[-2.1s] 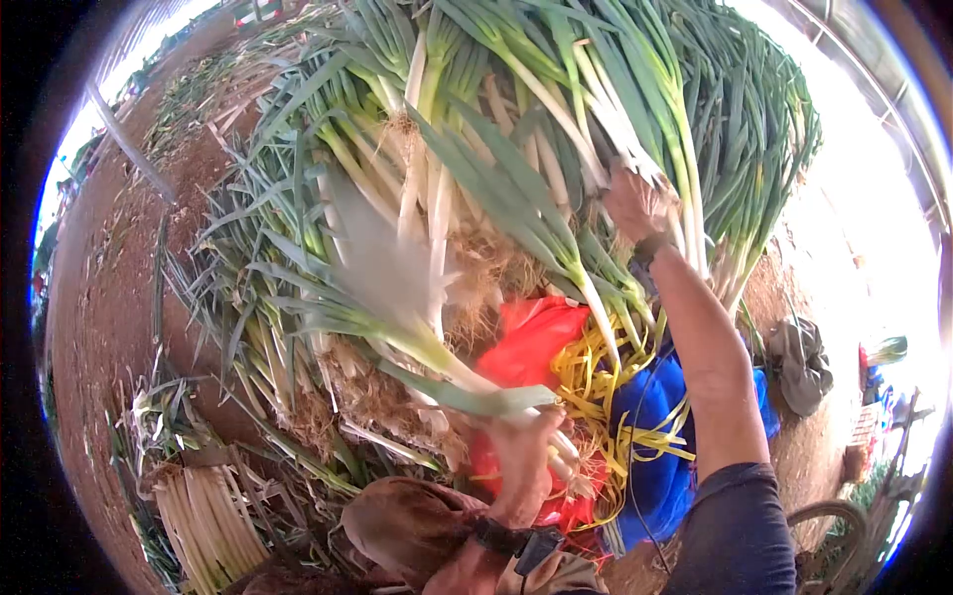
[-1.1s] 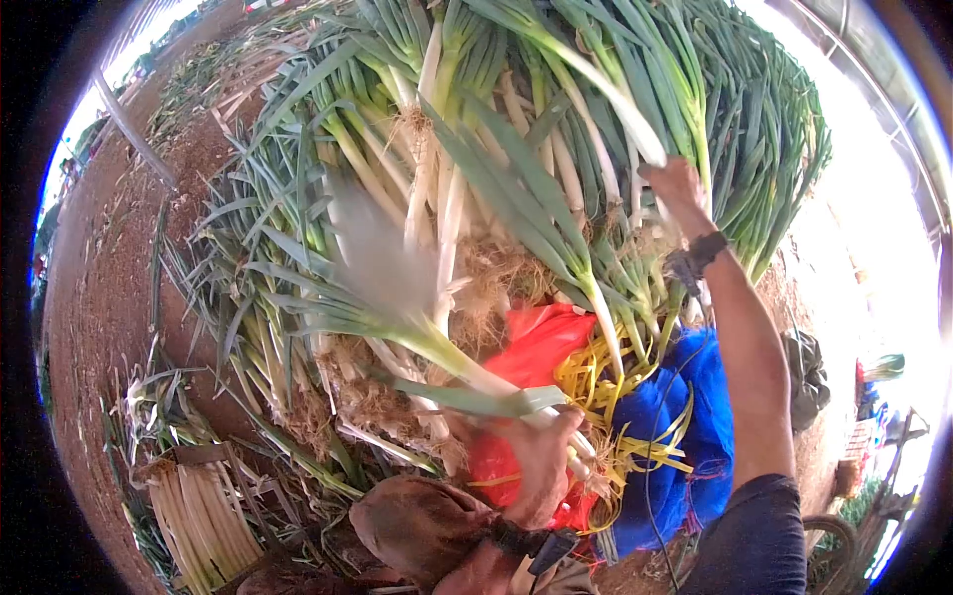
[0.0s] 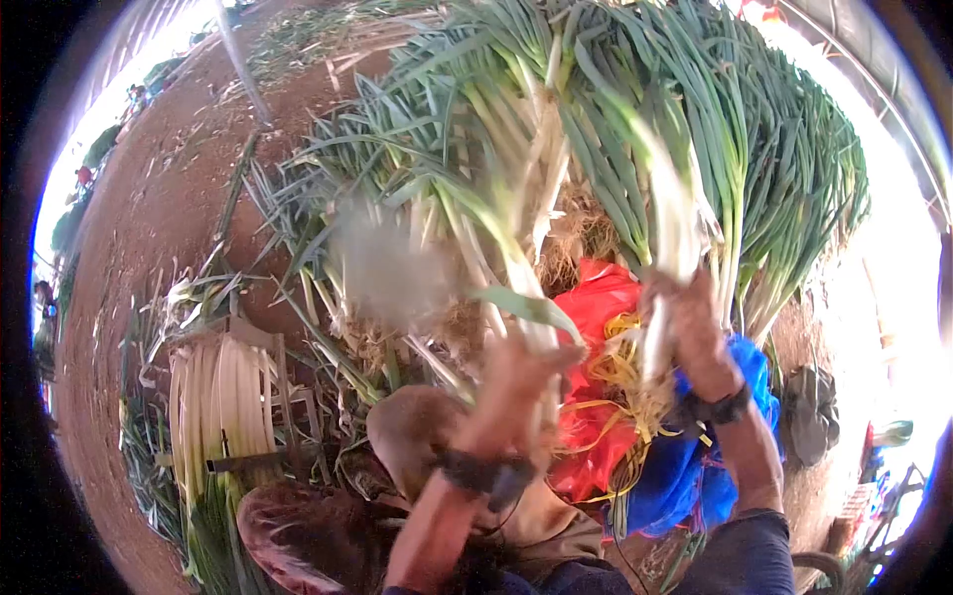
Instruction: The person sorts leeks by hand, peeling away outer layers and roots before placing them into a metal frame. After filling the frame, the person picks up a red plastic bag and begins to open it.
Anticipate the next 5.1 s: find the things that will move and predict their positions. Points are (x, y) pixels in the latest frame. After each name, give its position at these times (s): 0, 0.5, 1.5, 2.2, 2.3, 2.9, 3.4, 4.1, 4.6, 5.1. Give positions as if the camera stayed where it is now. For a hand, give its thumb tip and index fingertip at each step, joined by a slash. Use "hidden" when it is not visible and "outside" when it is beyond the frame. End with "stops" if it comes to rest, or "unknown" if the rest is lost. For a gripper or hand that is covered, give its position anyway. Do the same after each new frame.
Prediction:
bunch of leeks: (509, 256) (364, 376) (352, 498) (308, 551) (299, 557) (333, 547) (326, 561) (240, 497) (279, 485) (314, 438)
few leeks with roots: (670, 201) (418, 351) hidden hidden hidden hidden hidden hidden hidden hidden
long green leek leaf: hidden hidden hidden (340, 416) (373, 320) (426, 416) stops
left hand: (577, 338)/(567, 326) (378, 479)/(375, 445) (391, 551)/(398, 523) outside/(344, 567) outside/(337, 575) (360, 586)/(366, 562) outside/(345, 582) outside/(257, 548) (342, 492)/(309, 455) (355, 483)/(329, 443)
right hand: (668, 266)/(651, 252) (396, 489)/(394, 436) (407, 524)/(404, 499) (374, 336)/(380, 339) (426, 240)/(430, 244) (381, 462)/(296, 459) (328, 541)/(311, 535) (215, 511)/(183, 456) (250, 451)/(177, 371) (171, 203)/(142, 167)

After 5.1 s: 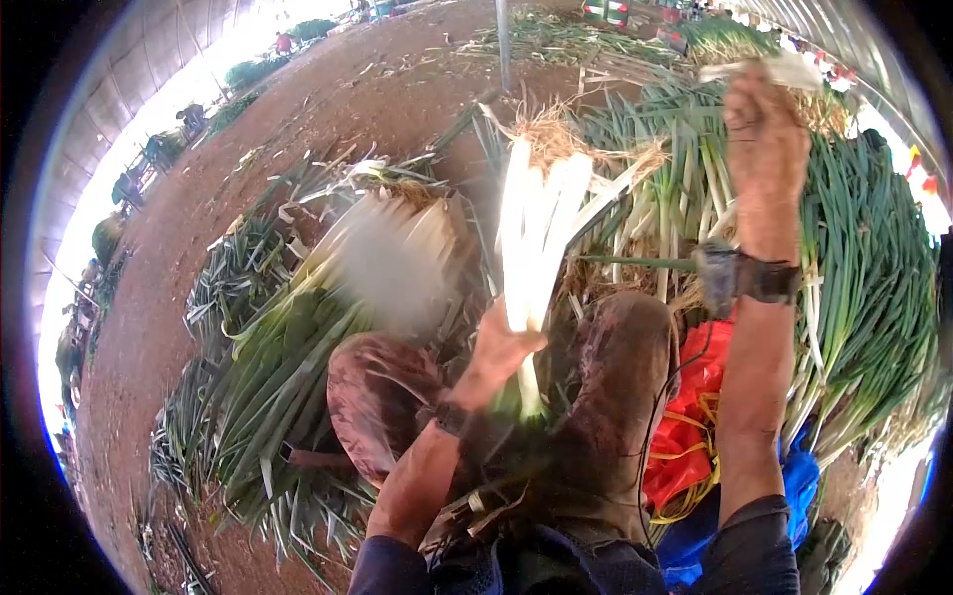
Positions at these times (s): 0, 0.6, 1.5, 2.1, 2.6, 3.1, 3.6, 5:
bunch of leeks: (529, 283) (568, 285) (583, 293) (533, 233) (393, 177) hidden (301, 291) (338, 294)
left hand: (536, 336)/(533, 297) (586, 318)/(544, 285) (524, 297)/(530, 267) (590, 311)/(501, 220) (443, 171)/(406, 155) unknown
right hand: (738, 84)/(731, 68) (562, 232)/(549, 220) (614, 214)/(590, 186) (506, 162)/(495, 128) (423, 132)/(419, 49) (480, 123)/(475, 98) (455, 230)/(459, 220) (403, 239)/(401, 210)

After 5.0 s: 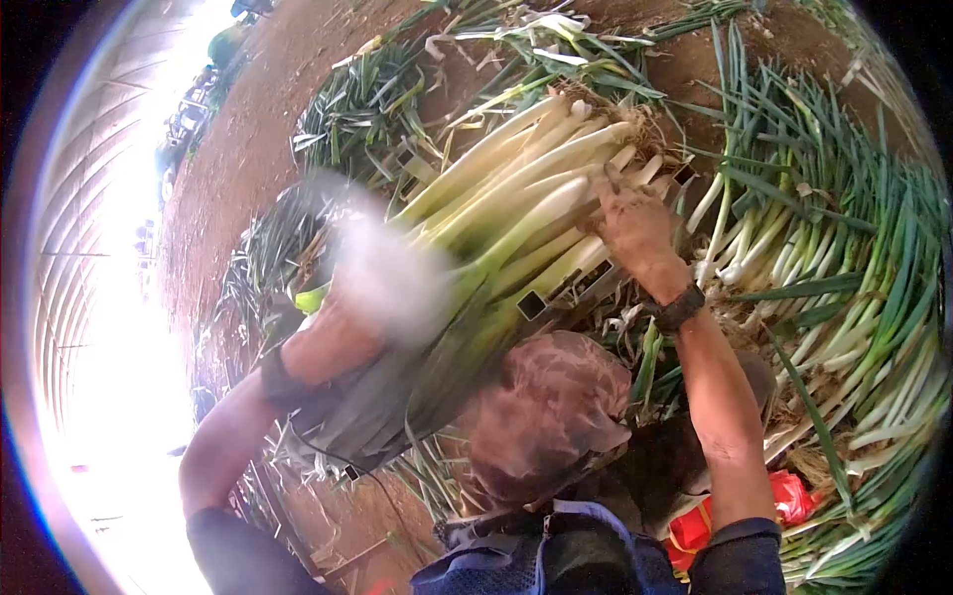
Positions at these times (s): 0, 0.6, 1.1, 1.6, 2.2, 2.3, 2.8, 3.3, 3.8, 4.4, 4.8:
bunch of leeks: hidden hidden hidden hidden hidden hidden hidden (743, 205) (719, 203) (713, 184) (703, 199)
left hand: (387, 323)/(431, 268) (376, 295)/(380, 251) (254, 248)/(268, 204) (417, 256)/(411, 201) (362, 386)/(358, 284) (333, 398)/(325, 298) (349, 390)/(332, 330) (421, 322)/(416, 246) (434, 310)/(437, 254) unknown
right hand: (588, 212)/(600, 163) (596, 201)/(615, 169) (520, 270)/(506, 220) (514, 251)/(500, 196) (512, 213)/(511, 159) (513, 212)/(512, 159) (530, 223)/(525, 205) (528, 203)/(534, 150) (700, 245)/(714, 245) (688, 210)/(708, 209) (668, 238)/(668, 242)

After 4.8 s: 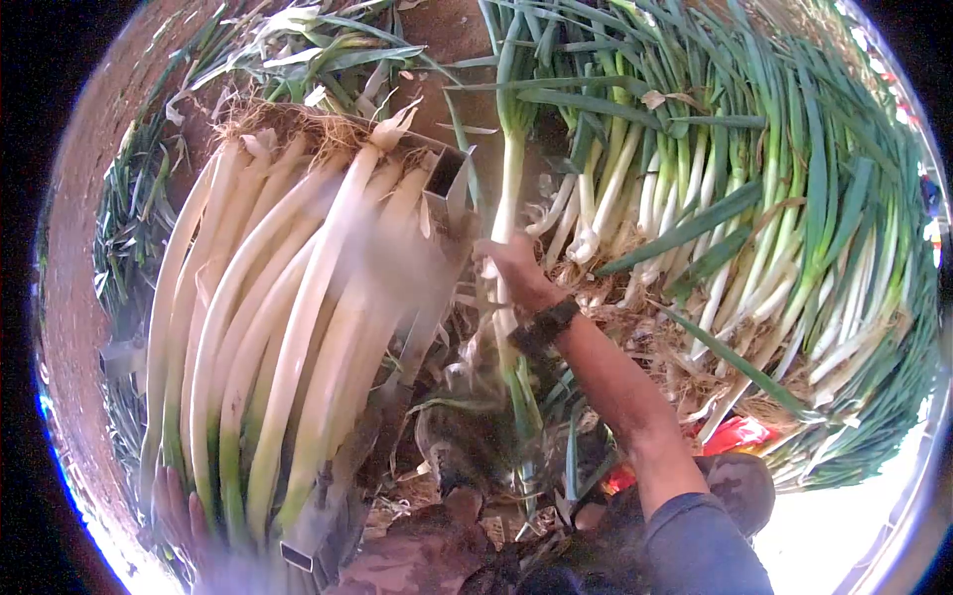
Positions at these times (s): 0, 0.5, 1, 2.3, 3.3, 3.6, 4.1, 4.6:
bunch of leeks: (512, 164) (574, 171) (533, 198) (821, 571) outside outside outside outside
right hand: (480, 237)/(483, 240) (585, 243)/(586, 216) (539, 289)/(540, 285) unknown

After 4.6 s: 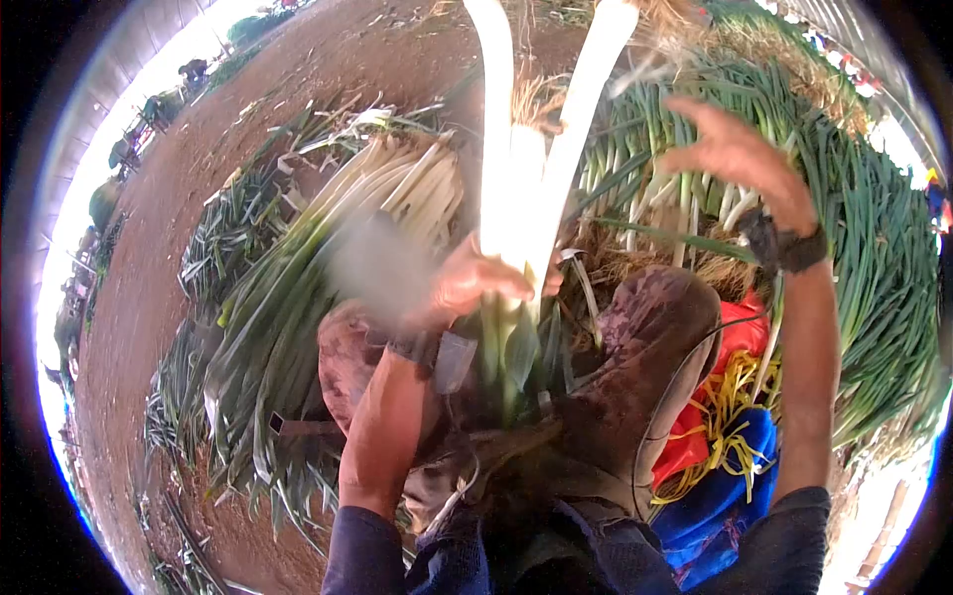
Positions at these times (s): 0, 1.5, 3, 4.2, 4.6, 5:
bunch of leeks: (514, 238) (548, 215) (568, 205) (557, 208) (200, 162) hidden
left hand: (504, 291)/(536, 275) (576, 226)/(576, 192) (570, 266)/(588, 226) (587, 207)/(503, 129) (225, 92)/(205, 70) unknown
right hand: (659, 145)/(648, 95) (575, 78)/(537, 93) (578, 107)/(506, 67) outside unknown

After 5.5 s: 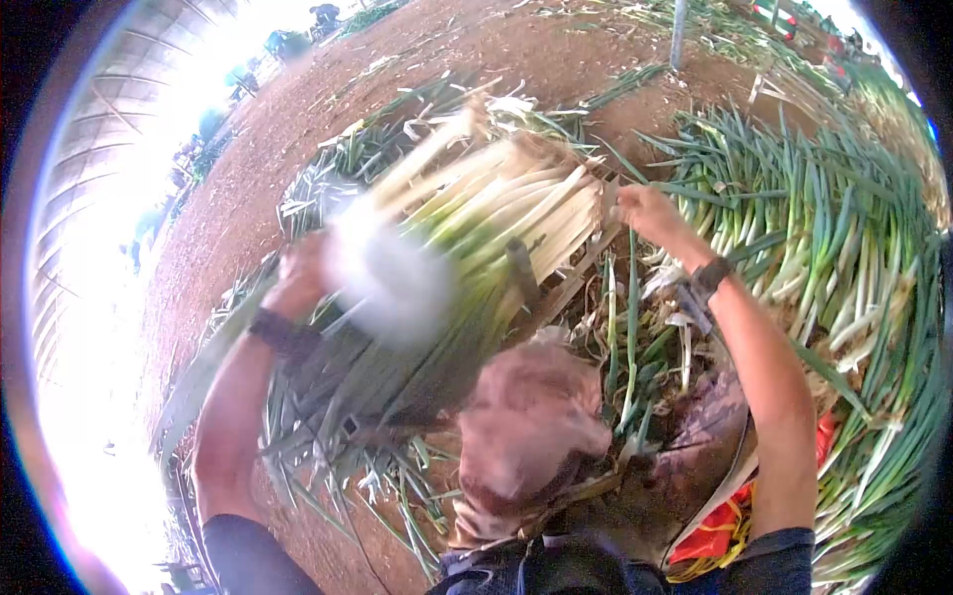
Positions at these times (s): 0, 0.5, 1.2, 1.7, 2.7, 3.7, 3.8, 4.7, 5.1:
bunch of leeks: (365, 216) (453, 204) (449, 209) (441, 220) (452, 222) stops
left hand: (337, 256)/(338, 234) (466, 222)/(437, 191) (445, 197)/(432, 187) (440, 208)/(433, 205) (454, 216)/(450, 201) (440, 219)/(430, 198) stops
right hand: (607, 206)/(613, 204) (535, 154)/(539, 138) (521, 164)/(527, 145) (523, 176)/(491, 150) (507, 158)/(505, 149) (668, 266)/(687, 259) (665, 253)/(680, 258) (650, 253)/(650, 262) (651, 251)/(647, 250)

